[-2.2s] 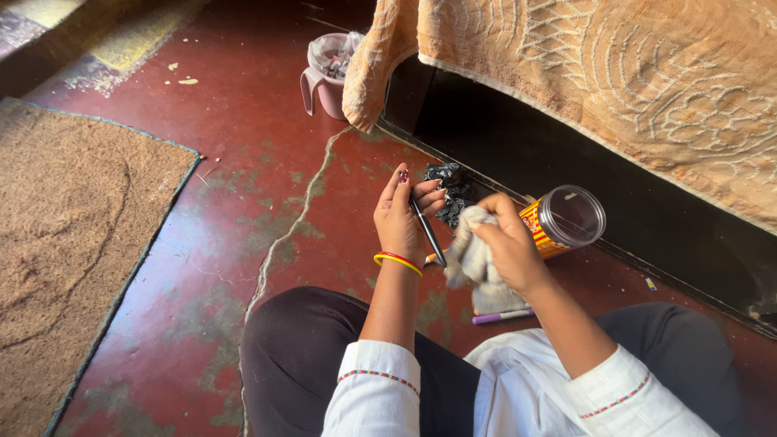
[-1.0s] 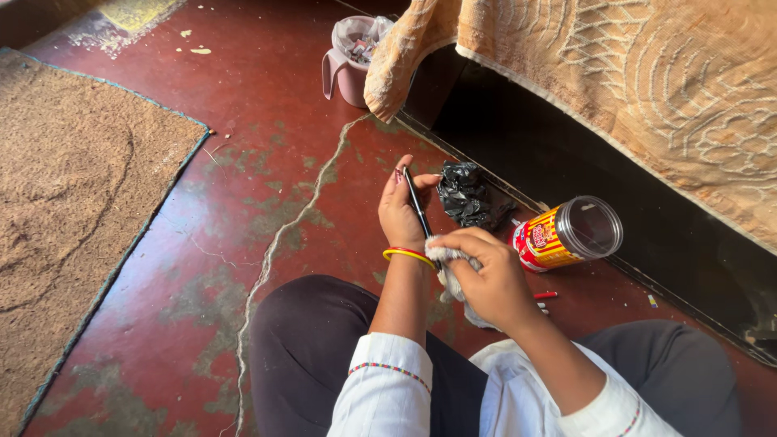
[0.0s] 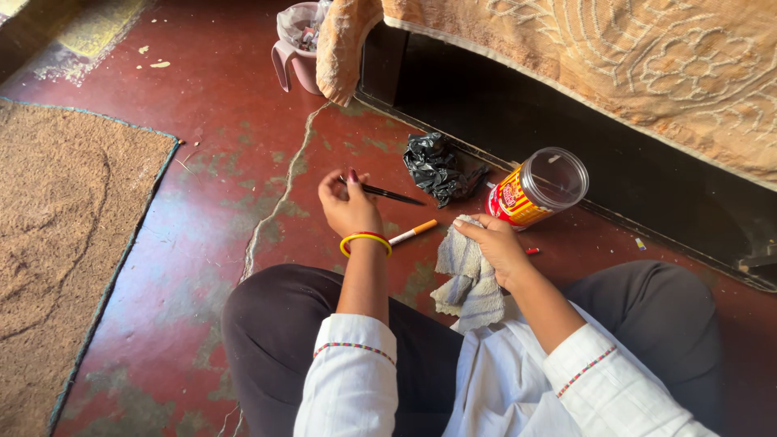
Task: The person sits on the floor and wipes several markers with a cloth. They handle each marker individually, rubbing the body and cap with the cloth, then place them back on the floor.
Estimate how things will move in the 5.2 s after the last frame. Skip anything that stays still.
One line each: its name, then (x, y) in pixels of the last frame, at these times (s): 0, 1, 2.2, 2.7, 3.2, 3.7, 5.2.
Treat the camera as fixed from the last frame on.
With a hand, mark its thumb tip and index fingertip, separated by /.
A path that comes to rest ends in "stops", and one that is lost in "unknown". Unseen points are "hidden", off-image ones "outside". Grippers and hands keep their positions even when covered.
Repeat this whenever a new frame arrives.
black pen: (386, 193) hidden (346, 211) stops
off-white cloth: (466, 277) (407, 261) (554, 267) (442, 263) (479, 267) (481, 267) (402, 194)
purple-capped marker: hidden hidden (459, 275) (394, 238) (397, 244) (390, 233) (409, 184)
tan-capped white marker: hidden hidden (472, 272) (402, 230) (388, 226) (407, 236) (407, 236)
white pen with clear grey cap: hidden hidden (470, 266) (405, 227) (391, 222) (410, 229) (410, 229)
thin red pencil: (532, 251) (532, 251) hidden hidden (409, 233) (424, 225) (424, 225)
left hand: (352, 173)/(344, 175) (365, 200)/(364, 196) (450, 269)/(427, 269) (372, 234)/(360, 236) (373, 232)/(365, 240) (372, 229)/(364, 235) (393, 225)/(402, 198)
right hand: (460, 222)/(455, 222) (371, 218)/(371, 206) (482, 283)/(475, 256) (410, 254)/(418, 227) (412, 261)/(414, 248) (412, 250)/(417, 247) (413, 203)/(401, 185)

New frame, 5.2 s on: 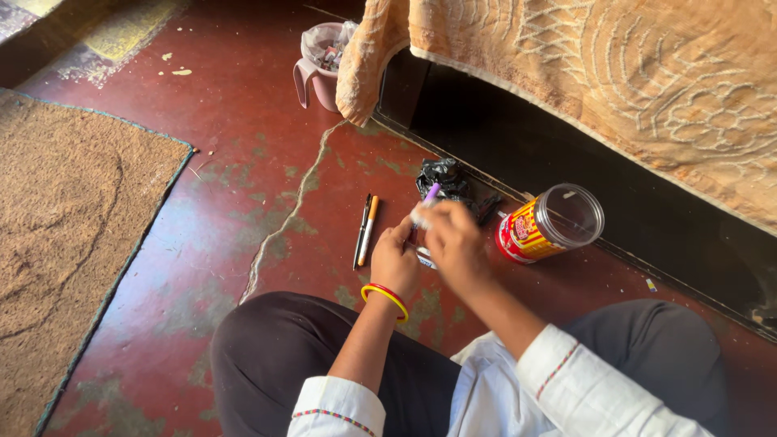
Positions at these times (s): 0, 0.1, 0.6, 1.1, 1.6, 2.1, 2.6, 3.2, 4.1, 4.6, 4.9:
off-white cloth: (420, 217) (415, 224) (413, 244) (404, 226) (428, 209) (437, 221) (439, 246) (431, 251) (431, 296) (436, 318) (452, 307)
purple-capped marker: (426, 205) (422, 206) (409, 203) (410, 210) (410, 216) (413, 214) (414, 200) (432, 201) (421, 239) (411, 233) (412, 232)
left hand: (408, 245)/(418, 219) (406, 244)/(417, 220) (403, 235)/(407, 209) (386, 215)/(410, 214) (393, 212)/(414, 211) (401, 214)/(415, 216) (403, 217)/(409, 217) (420, 219)/(420, 220) (396, 199)/(408, 201) (389, 200)/(396, 200) (382, 195)/(388, 197)
right hand: (430, 226)/(419, 208) (424, 232)/(412, 212) (418, 233)/(404, 212) (419, 234)/(405, 211) (435, 203)/(424, 180) (440, 198)/(430, 178) (444, 216)/(438, 195) (440, 189)/(427, 187) (411, 223)/(395, 225) (426, 239)/(414, 257) (444, 236)/(436, 246)

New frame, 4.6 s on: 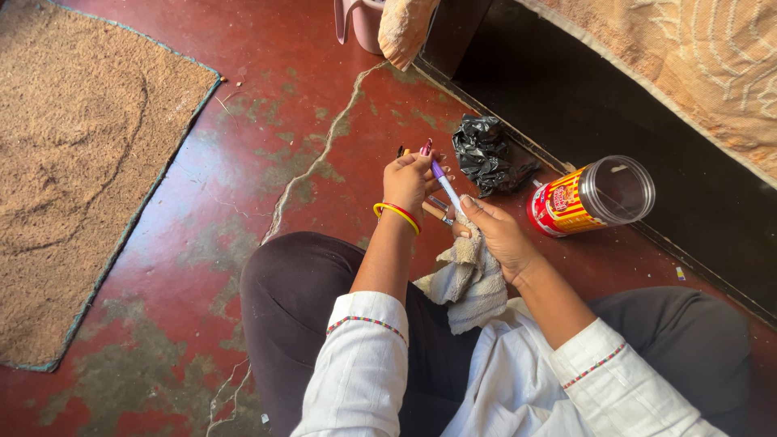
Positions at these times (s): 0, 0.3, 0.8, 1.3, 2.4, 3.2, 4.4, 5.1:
off-white cloth: (467, 279) (483, 270) (443, 245) (449, 246) (449, 232) (460, 235) (457, 225) (452, 246)
purple-capped marker: (448, 191) (446, 191) (425, 188) (426, 182) (420, 188) (429, 187) (433, 188) (424, 175)
left hand: (426, 154)/(434, 155) (421, 147)/(426, 150) (412, 135)/(418, 132) (410, 137)/(423, 133) (405, 141)/(415, 130) (416, 135)/(424, 125) (421, 138)/(431, 129) (404, 136)/(412, 128)
right hand: (467, 198)/(451, 215) (486, 197)/(475, 207) (441, 200)/(432, 188) (434, 202)/(428, 191) (433, 188)/(430, 174) (452, 228)/(446, 220) (454, 221)/(449, 210) (448, 223)/(448, 201)

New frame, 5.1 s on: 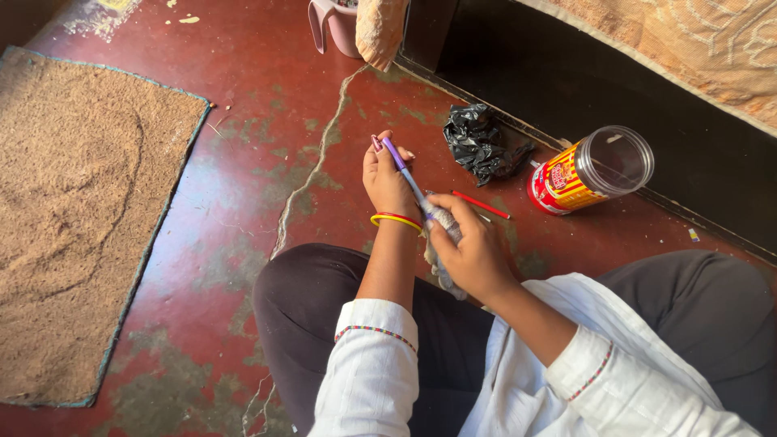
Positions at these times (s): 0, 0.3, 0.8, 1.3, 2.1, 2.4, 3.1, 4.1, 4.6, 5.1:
off-white cloth: (441, 249) (439, 246) (446, 254) (466, 269) (452, 277) (459, 267) (491, 255) (477, 246) (493, 239) (496, 236)
purple-capped marker: (408, 178) (416, 180) (438, 185) (448, 186) (404, 191) (409, 213) (475, 220) stops
left hand: (381, 143)/(388, 133) (400, 138)/(401, 132) (432, 150)/(442, 154) (437, 164)/(445, 156) (412, 200)/(415, 197) (424, 234)/(424, 226) (463, 241)/(474, 229) (453, 235)/(460, 211) (459, 229)/(464, 229) (461, 217)/(465, 227)
right hand: (433, 226)/(430, 204) (437, 202)/(438, 182) (445, 200)/(440, 180) (468, 204)/(454, 218) (450, 236)/(440, 243) (466, 234)/(467, 217) (493, 221)/(488, 208) (479, 230)/(472, 218) (499, 217)/(495, 197) (500, 212)/(494, 195)

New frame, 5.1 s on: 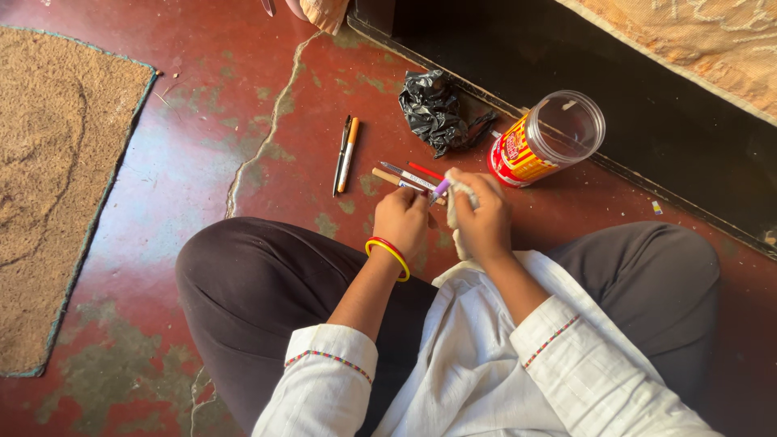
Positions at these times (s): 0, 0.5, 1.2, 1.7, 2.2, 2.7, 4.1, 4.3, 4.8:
purple-capped marker: (436, 193) (438, 199) (437, 191) (435, 195) (443, 191) (439, 192) (434, 173) (433, 178) (431, 181)
left hand: (422, 193)/(428, 204) (415, 183)/(432, 214) (426, 197)/(430, 209) (421, 196)/(432, 202) (431, 197)/(443, 197) (427, 195)/(440, 206) (427, 184)/(439, 164) (422, 183)/(438, 164) (409, 171)/(437, 169)
right hand: (461, 188)/(456, 170) (470, 191)/(464, 174) (455, 198)/(449, 180) (453, 196)/(447, 178) (474, 178)/(471, 160) (465, 175)/(458, 158) (455, 162)/(446, 144) (453, 162)/(443, 142) (459, 155)/(449, 137)

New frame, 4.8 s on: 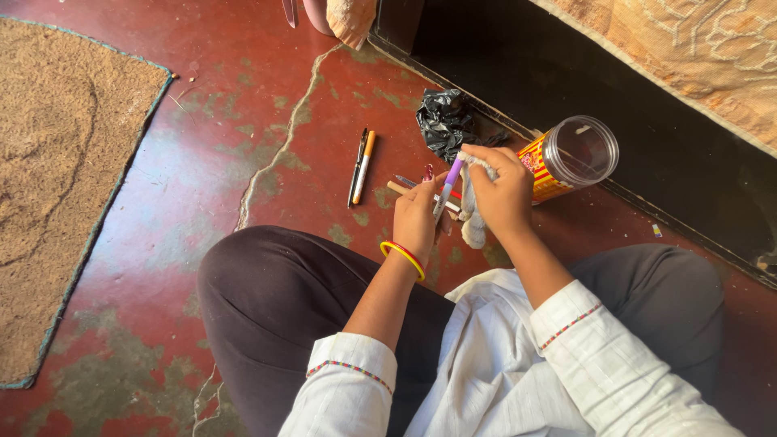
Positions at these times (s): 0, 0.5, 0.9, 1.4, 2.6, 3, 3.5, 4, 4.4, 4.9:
off-white cloth: (471, 206) (467, 205) (454, 205) (450, 193) (476, 264) (435, 228) (431, 246) (433, 261) (434, 249) (436, 267)
purple-capped marker: (447, 189) (443, 184) (450, 181) (465, 166) (432, 196) (437, 215) (435, 221) (417, 201) (440, 231) (416, 207)
left hand: (427, 178)/(451, 178) (422, 175)/(447, 168) (452, 192)/(450, 199) (447, 195)/(439, 201) (390, 155)/(399, 160) (408, 162)/(410, 158) (426, 168)/(422, 164) (397, 159)/(402, 156) (428, 176)/(428, 173) (389, 159)/(396, 159)
right hand: (476, 165)/(467, 147) (470, 173)/(466, 152) (462, 158)/(451, 159) (471, 154)/(458, 157) (463, 200)/(454, 231) (442, 183)/(439, 176) (437, 190)/(421, 187) (443, 220)/(423, 221) (440, 199)/(421, 203) (432, 226)/(421, 233)

